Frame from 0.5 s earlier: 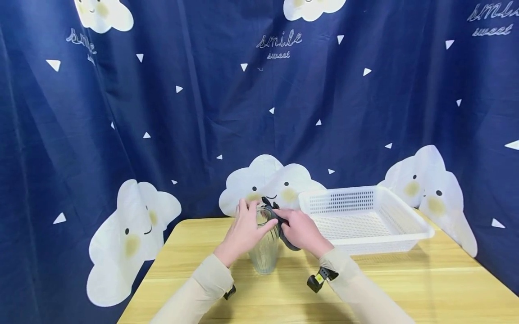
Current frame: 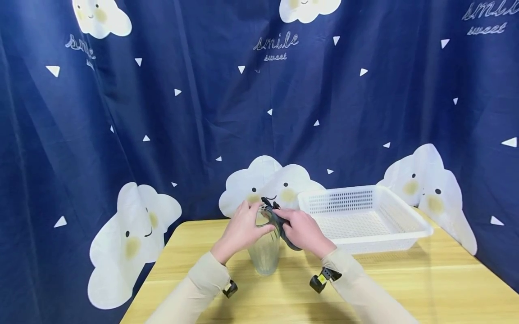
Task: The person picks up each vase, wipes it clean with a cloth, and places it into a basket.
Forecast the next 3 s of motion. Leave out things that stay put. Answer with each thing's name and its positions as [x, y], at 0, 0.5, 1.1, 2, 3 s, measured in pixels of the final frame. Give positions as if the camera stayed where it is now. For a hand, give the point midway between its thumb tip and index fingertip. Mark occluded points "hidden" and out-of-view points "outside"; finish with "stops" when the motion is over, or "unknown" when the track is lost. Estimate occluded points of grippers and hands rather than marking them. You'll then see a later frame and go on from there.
dark gray cloth: [279, 223] [278, 225] [280, 224] [278, 224] [282, 238]
right hand: [276, 217] [274, 216] [275, 216] [273, 215] [278, 227]

